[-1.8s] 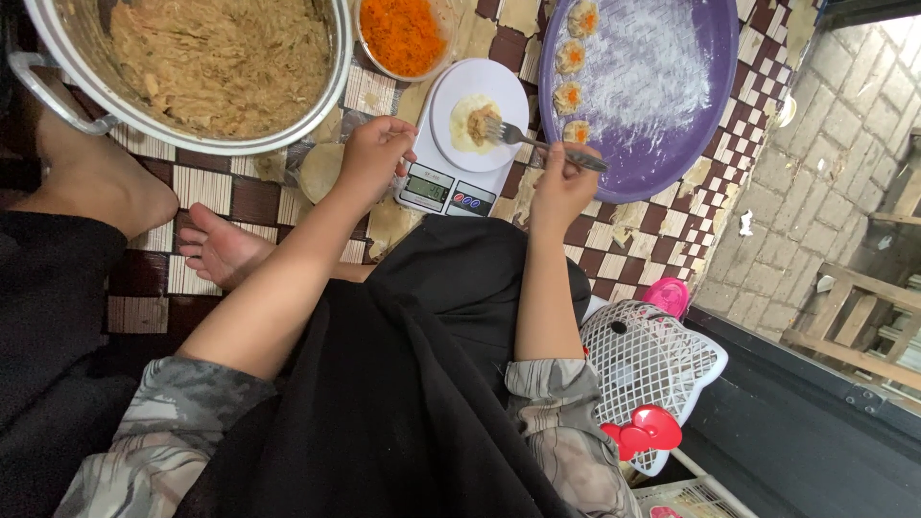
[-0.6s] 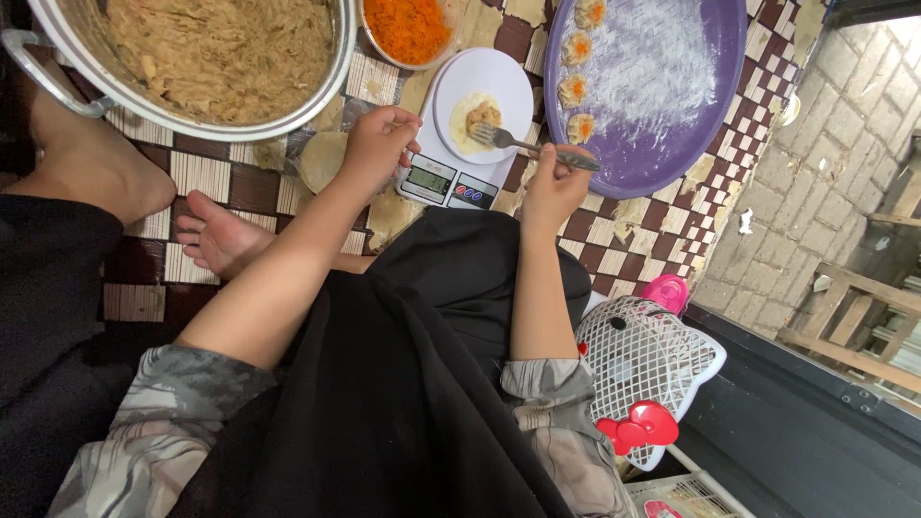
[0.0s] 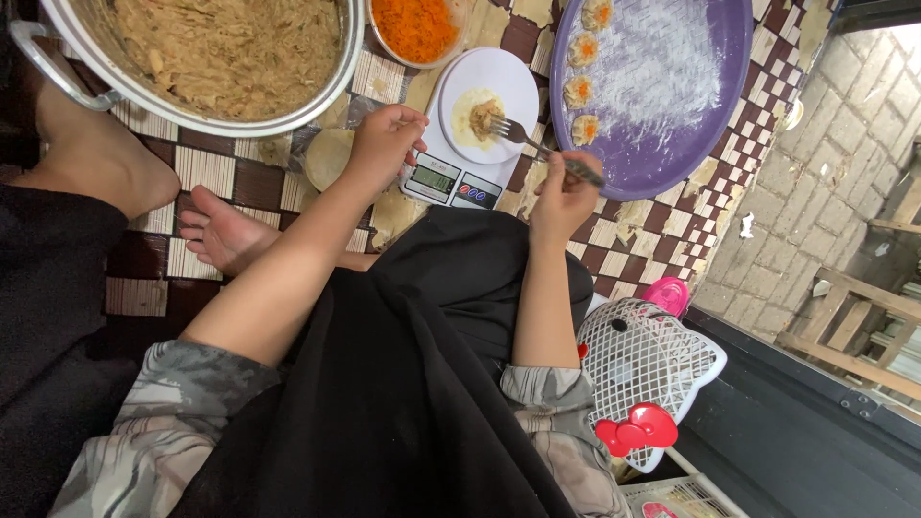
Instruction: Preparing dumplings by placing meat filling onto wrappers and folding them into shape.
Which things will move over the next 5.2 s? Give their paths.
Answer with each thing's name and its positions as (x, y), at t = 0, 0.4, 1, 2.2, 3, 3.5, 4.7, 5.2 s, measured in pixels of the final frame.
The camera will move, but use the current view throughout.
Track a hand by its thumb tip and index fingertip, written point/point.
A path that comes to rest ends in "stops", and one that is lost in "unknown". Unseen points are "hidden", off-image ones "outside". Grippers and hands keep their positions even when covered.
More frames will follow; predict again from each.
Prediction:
metal fork: (544, 150) (557, 154) (570, 155) (326, 30) (534, 141) (540, 140) (541, 139) (565, 146)
dumpling wrapper with meat filling: (479, 119) (479, 119) (479, 119) (479, 119) (479, 119) (479, 119) (496, 106) (491, 107)
left hand: (420, 127)/(424, 124) (420, 127)/(425, 126) (405, 115)/(414, 112) (414, 121)/(420, 119) stops
right hand: (558, 152)/(566, 156) (579, 164)/(588, 166) (595, 172)/(609, 173) (346, 23)/outside (539, 140)/(551, 146) (559, 139)/(577, 142) (556, 144)/(570, 150) (584, 157)/(596, 165)

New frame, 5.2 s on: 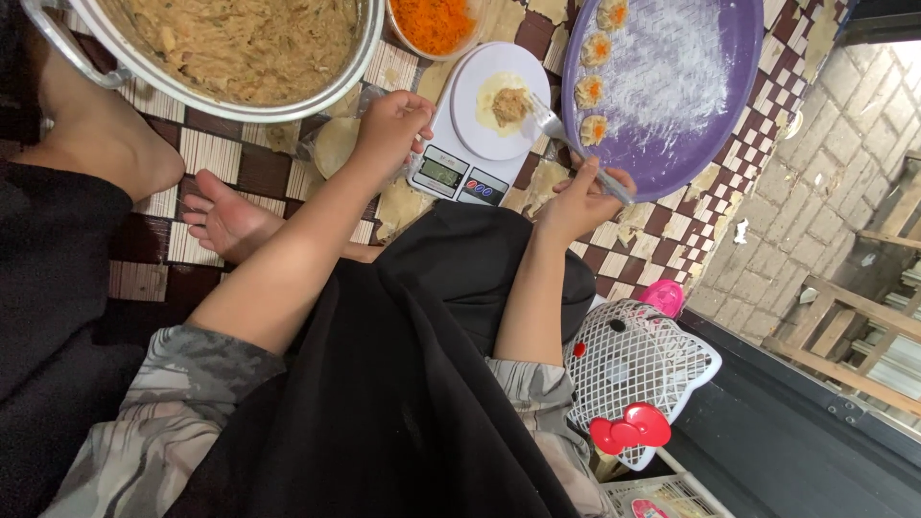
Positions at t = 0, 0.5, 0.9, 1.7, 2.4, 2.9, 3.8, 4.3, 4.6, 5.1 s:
metal fork: (576, 148) (554, 139) (566, 150) (574, 148) (561, 149) (562, 147) (557, 149) (557, 147) (567, 143) (571, 143)
left hand: (424, 116)/(433, 113) (423, 117)/(432, 115) (421, 116)/(431, 112) (421, 116)/(430, 113) (422, 116)/(431, 113) (422, 119)/(431, 113) (463, 156)/(470, 139) (468, 155)/(473, 140) (447, 116)/(458, 108) (427, 119)/(436, 89)
right hand: (594, 161)/(606, 170) (562, 146)/(575, 147) (588, 160)/(596, 170) (587, 159)/(597, 165) (585, 158)/(596, 165) (574, 155)/(588, 158) (583, 159)/(593, 166) (583, 160)/(588, 168) (595, 161)/(594, 168) (599, 161)/(599, 170)

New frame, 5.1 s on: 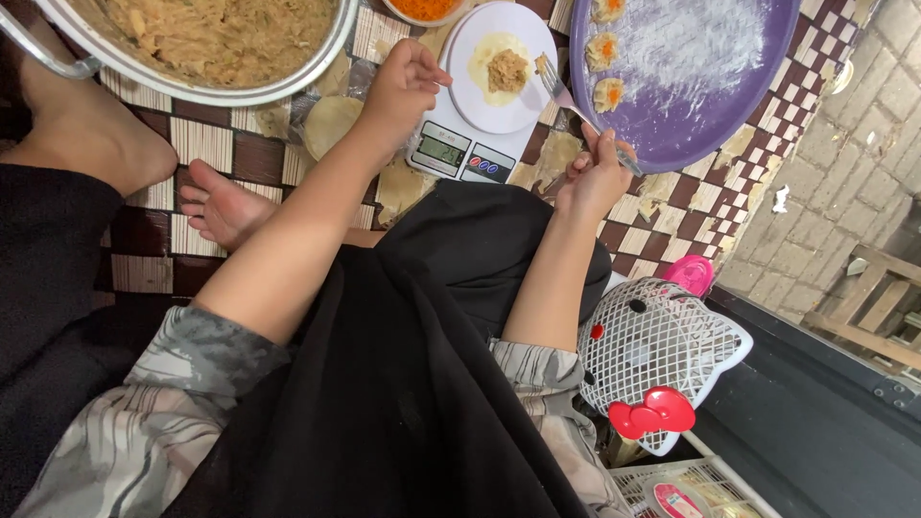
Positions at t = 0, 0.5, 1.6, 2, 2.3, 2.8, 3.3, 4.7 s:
metal fork: (584, 117) (577, 94) (219, 41) stops
dumpling wrapper with meat filling: (502, 69) (502, 69) (502, 69) (502, 69) (502, 69) (502, 69) (509, 74) (437, 83)
left hand: (426, 103)/(432, 69) (419, 87)/(411, 57) (444, 87)/(453, 76) (477, 90)/(468, 78) (470, 74)/(466, 60) (471, 78)/(473, 60) (471, 69)/(474, 47) (395, 56)/(419, 52)
right hand: (616, 134)/(615, 144) (609, 114)/(613, 117) (596, 167)/(616, 140) (599, 151)/(624, 129) (609, 149)/(630, 130) (615, 147)/(636, 128) (615, 148)/(637, 129) (611, 155)/(631, 135)

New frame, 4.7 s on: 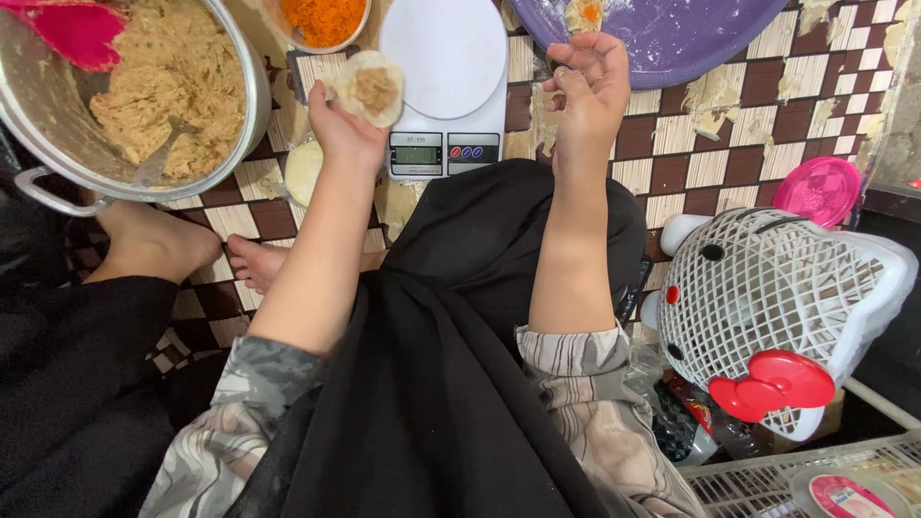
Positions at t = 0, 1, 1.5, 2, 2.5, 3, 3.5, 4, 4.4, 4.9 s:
dumpling wrapper with meat filling: (371, 89) (550, 468) outside outside outside outside outside outside outside outside
left hand: (320, 86)/(354, 68) outside/(589, 432) outside outside outside outside outside outside outside outside
right hand: (567, 75)/(579, 39) (594, 507)/(688, 496) outside outside outside outside outside outside outside outside

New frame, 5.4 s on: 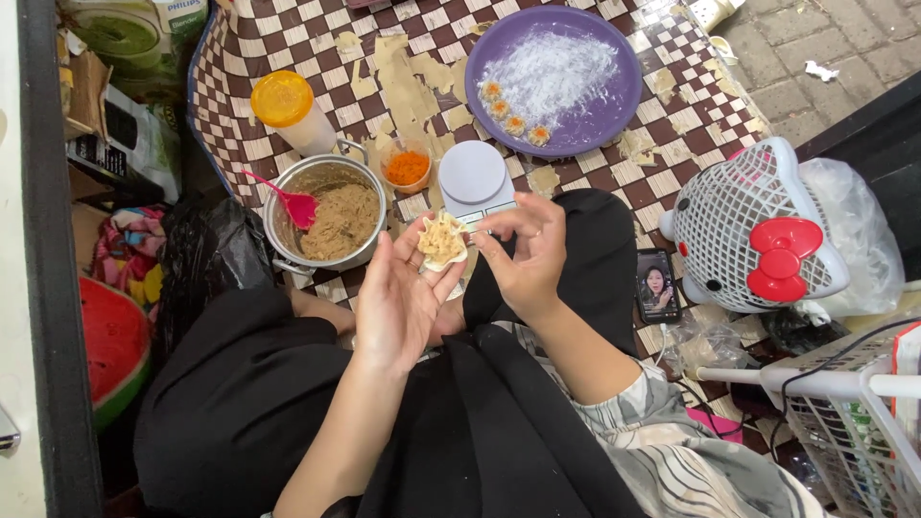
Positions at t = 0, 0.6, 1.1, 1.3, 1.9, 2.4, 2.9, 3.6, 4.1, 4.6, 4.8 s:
metal fork: hidden hidden hidden hidden hidden hidden hidden hidden hidden (344, 222) (327, 249)
dumpling wrapper with meat filling: (442, 240) (441, 239) (441, 236) (432, 232) (453, 252) (448, 254) (436, 240) (183, 215) (149, 254) (158, 260) (160, 261)
left hand: (377, 234)/(430, 212) (374, 233)/(431, 214) (396, 238)/(428, 211) (390, 237)/(419, 210) (418, 246)/(436, 226) (424, 247)/(438, 226) (405, 239)/(424, 226) (159, 230)/(171, 206) (125, 275)/(124, 247) (139, 279)/(134, 255) (139, 279)/(139, 252)
right hand: (471, 237)/(515, 195) (467, 237)/(519, 191) (461, 230)/(508, 177) (458, 238)/(509, 185) (468, 235)/(515, 169) (461, 244)/(505, 173) (479, 226)/(507, 174) (423, 251)/(417, 237) (327, 264)/(332, 267) (359, 220)/(366, 214) (341, 248)/(342, 240)

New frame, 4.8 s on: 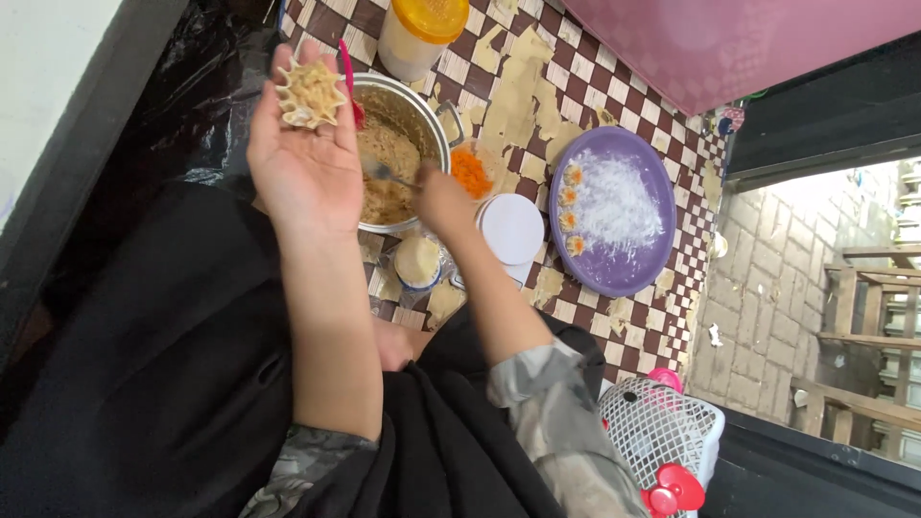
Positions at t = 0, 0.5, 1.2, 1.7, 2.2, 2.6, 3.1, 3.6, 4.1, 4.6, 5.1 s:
metal fork: (400, 180) (428, 184) (476, 167) (533, 214) (568, 226) (566, 223) (560, 227) (574, 213) (562, 221) (577, 211) (564, 222)
dumpling wrapper with meat filling: (309, 94) (304, 96) (388, 121) (489, 171) (498, 179) (499, 183) (500, 183) (499, 179) (504, 174) (508, 177) (493, 183)
left hand: (270, 95)/(287, 51) (267, 98)/(282, 58) (351, 110)/(375, 77) (463, 144)/(490, 126) (473, 149)/(496, 138) (479, 150)/(501, 140) (473, 151)/(500, 138) (468, 149)/(502, 137) (466, 147)/(508, 135) (480, 149)/(511, 138) (478, 145)/(497, 132)
right hand: (418, 195)/(421, 186) (447, 193)/(449, 182) (506, 200)/(513, 200) (562, 248)/(569, 252) (595, 264)/(608, 267) (597, 261)/(609, 261) (585, 258)/(599, 260) (603, 253)/(615, 252) (586, 256)/(597, 263) (604, 249)/(611, 253) (596, 255)/(602, 260)

